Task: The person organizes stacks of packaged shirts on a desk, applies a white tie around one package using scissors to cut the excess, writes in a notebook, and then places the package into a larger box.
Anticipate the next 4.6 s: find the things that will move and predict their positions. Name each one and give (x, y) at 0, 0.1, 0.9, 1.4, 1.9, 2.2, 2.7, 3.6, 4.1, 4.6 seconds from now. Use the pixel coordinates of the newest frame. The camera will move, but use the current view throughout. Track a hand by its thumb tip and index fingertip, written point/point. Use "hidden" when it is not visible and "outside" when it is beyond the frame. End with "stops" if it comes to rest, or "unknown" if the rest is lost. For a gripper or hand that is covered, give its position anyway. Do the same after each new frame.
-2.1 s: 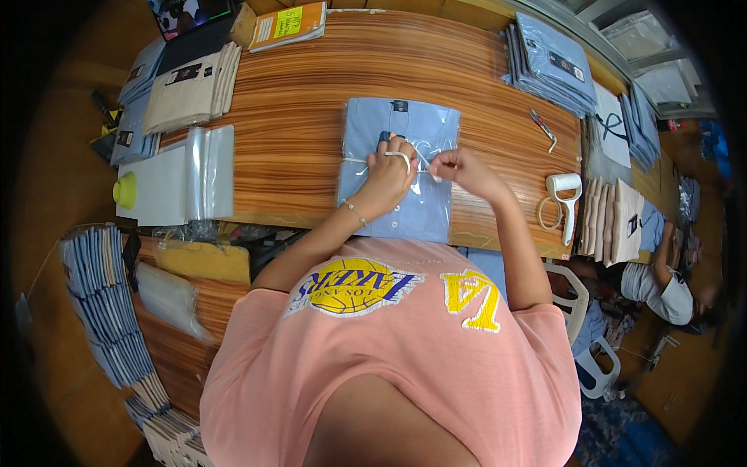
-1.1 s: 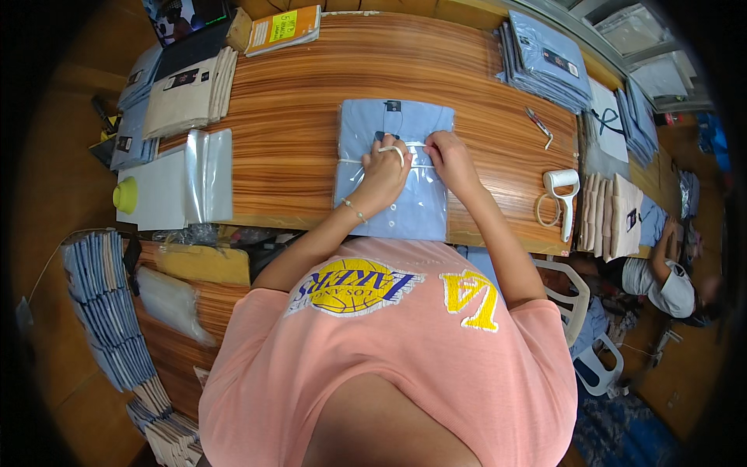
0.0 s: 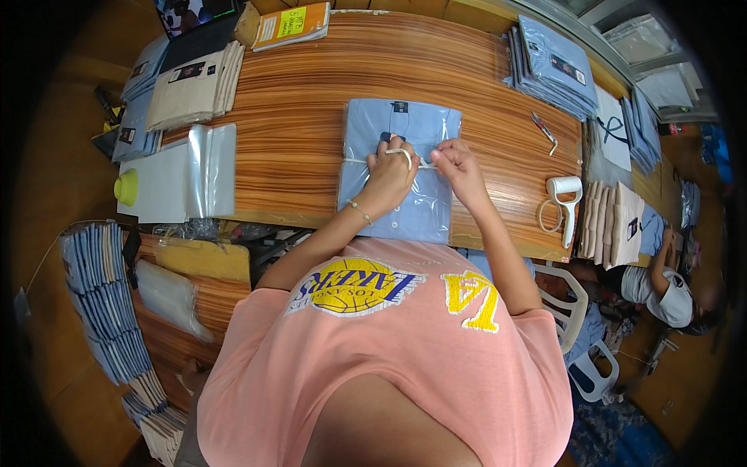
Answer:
bundle of packaged blue shirts: (399, 169) (400, 169) (402, 165) (393, 164) (393, 161) (399, 168) (401, 152) (412, 141) (408, 155) (405, 162)
white fabric tie: (419, 165) (420, 165) (426, 162) (419, 161) (440, 164) (429, 162) (428, 161) (429, 155) (438, 165) (434, 147)
left hand: (418, 161)/(411, 157) (418, 161)/(411, 156) (407, 125)/(404, 148) (398, 106)/(404, 121) (432, 173)/(426, 165) (424, 161)/(422, 161) (424, 157)/(420, 157) (420, 141)/(418, 141) (421, 144)/(416, 146) (425, 157)/(419, 160)
right hand: (430, 159)/(436, 165) (428, 152)/(429, 164) (449, 161)/(451, 170) (434, 169)/(441, 180) (426, 169)/(424, 173) (415, 162)/(412, 161) (407, 151)/(406, 148) (427, 137)/(423, 145) (435, 145)/(429, 157) (432, 132)/(429, 137)

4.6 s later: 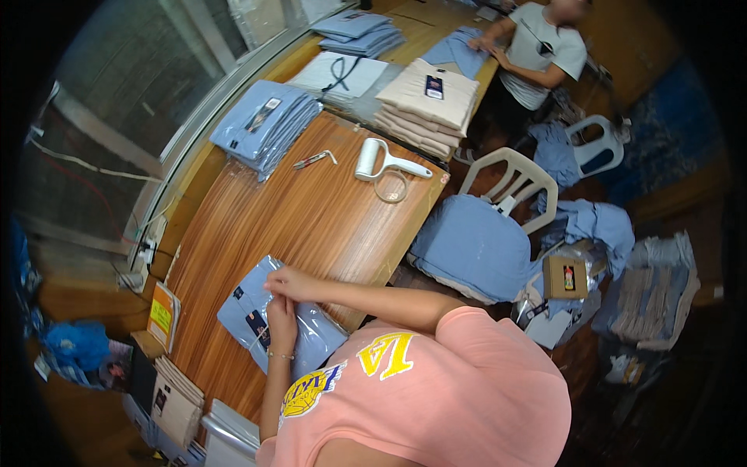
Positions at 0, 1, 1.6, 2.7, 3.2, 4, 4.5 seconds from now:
white fabric tie: (275, 293) (294, 291) (297, 287) (291, 291) (281, 302) stops
small red thread scissors: (312, 160) (312, 160) (312, 160) (312, 160) (312, 160) (305, 317) (312, 306)
left hand: (290, 294)/(293, 298) (302, 291)/(300, 291) (300, 291)/(301, 283) (293, 296)/(291, 291) (303, 334)/(297, 332) (290, 318)/(291, 326) (300, 349)/(293, 354)
right hand: (268, 285)/(274, 285) (315, 291)/(314, 293) (303, 287)/(295, 287) (305, 270)/(304, 267) (305, 164)/(306, 151) (297, 306)/(303, 319) (301, 290)/(303, 295)

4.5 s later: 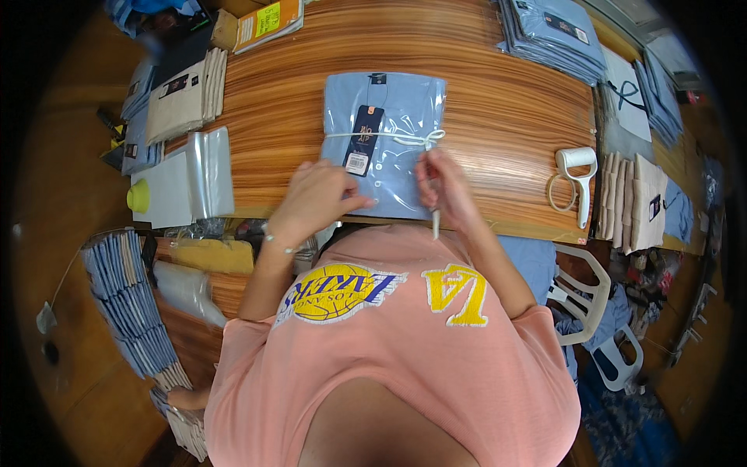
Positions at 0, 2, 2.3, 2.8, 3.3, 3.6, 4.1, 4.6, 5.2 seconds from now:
bundle of packaged blue shirts: (383, 144) (376, 145) (379, 145) (388, 138) (398, 148) (419, 142) (488, 105) (496, 111) (496, 111)
white fabric tie: (394, 137) (394, 137) (386, 138) (392, 150) (413, 141) (423, 138) (486, 100) (494, 102) (494, 102)
small red thread scissors: (430, 177) (526, 129) (526, 129) (526, 129) (526, 129) (526, 129) hidden hidden hidden
orange notebook: (268, 22) (268, 22) (268, 22) (268, 22) (268, 22) (268, 22) (266, 24) (290, 52) (303, 125)
left hand: (370, 190)/(355, 183) (315, 112)/(320, 113) (337, 120)/(338, 123) (329, 120)/(322, 106) (352, 173)/(344, 146) (376, 115)/(369, 112) (282, 35)/(274, 23) (290, 56)/(299, 27) (258, 147)/(238, 131)
right hand: (432, 152)/(426, 155) (448, 133)/(433, 133) (416, 147)/(436, 132) (425, 136)/(438, 118) (420, 188)/(428, 165) (454, 136)/(457, 134) (511, 120)/(521, 104) (395, 156)/(397, 140) (343, 139)/(351, 128)

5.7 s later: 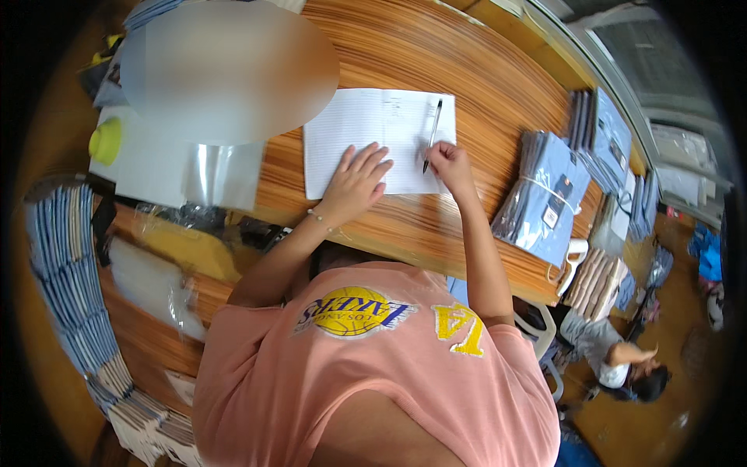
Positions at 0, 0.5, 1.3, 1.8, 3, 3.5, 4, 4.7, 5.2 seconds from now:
bundle of packaged blue shirts: (543, 198) (543, 198) (543, 198) (543, 198) (543, 198) (543, 198) (543, 198) (542, 190) (497, 230)
white fabric tie: (547, 190) (547, 190) (547, 190) (547, 190) (547, 190) (547, 190) (547, 190) (551, 185) (501, 221)
orange notebook: (381, 141) (379, 139) (377, 139) hidden (377, 140) (416, 137) (392, 27) outside outside
black ballpoint pen: (432, 137) (447, 162) (459, 141) (460, 138) (374, 133) hidden hidden hidden hidden
left hand: (382, 184)/(387, 162) (412, 162)/(418, 140) (418, 172)/(423, 141) unknown
right hand: (426, 152)/(428, 159) (434, 137)/(433, 130) (433, 126)/(438, 125) (435, 122)/(439, 121) (375, 166)/(384, 143) (430, 162)/(433, 151) (469, 279)/(472, 265) (559, 222)/(567, 216) (527, 255)/(538, 239)

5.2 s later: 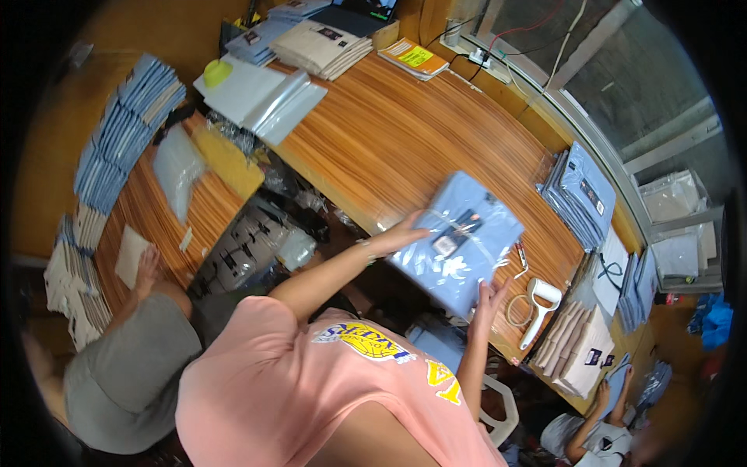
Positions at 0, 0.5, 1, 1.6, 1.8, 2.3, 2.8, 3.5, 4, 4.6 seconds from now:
bundle of packaged blue shirts: (458, 242) (357, 303) (336, 299) (359, 248) (372, 238) (370, 238) (367, 210) (394, 168) (396, 163) (397, 161)
white fabric tie: (462, 231) (361, 307) (338, 290) (357, 235) (372, 226) (372, 229) (368, 201) hidden hidden (399, 155)
left hand: (430, 233)/(427, 212) (315, 292)/(321, 284) (304, 294)/(317, 297) (333, 243)/(343, 247) (350, 231)/(359, 234) (347, 235)/(352, 232) (348, 206)/(353, 203) (377, 161)/(370, 152) (393, 169)/(387, 155) (406, 179)/(404, 163)
right hand: (486, 282)/(505, 279) (392, 304)/(393, 297) (359, 280)/(361, 285) (375, 232)/(366, 240) (389, 226)/(381, 231) (390, 231)/(385, 235) (388, 207)/(384, 212) (411, 173)/(415, 168) (412, 172)/(415, 162) (407, 162)/(406, 153)

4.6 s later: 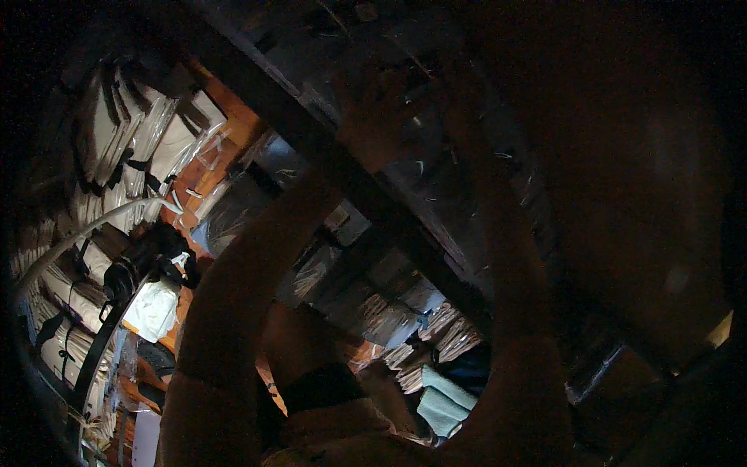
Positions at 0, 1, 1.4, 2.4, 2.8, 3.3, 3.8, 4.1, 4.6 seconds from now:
left hand: (419, 147)/(432, 96) (285, 378)/(266, 341) (257, 371)/(249, 343) (264, 324)/(271, 310) (265, 345)/(262, 336) (242, 414)/(237, 404) (239, 452)/(233, 444) outside/(211, 463) outside
right hand: (428, 84)/(432, 59) (409, 256)/(457, 233) (409, 251)/(472, 220) (327, 292)/(329, 293) (309, 339)/(311, 331) (326, 406)/(328, 391) (361, 441)/(363, 433) outside outside

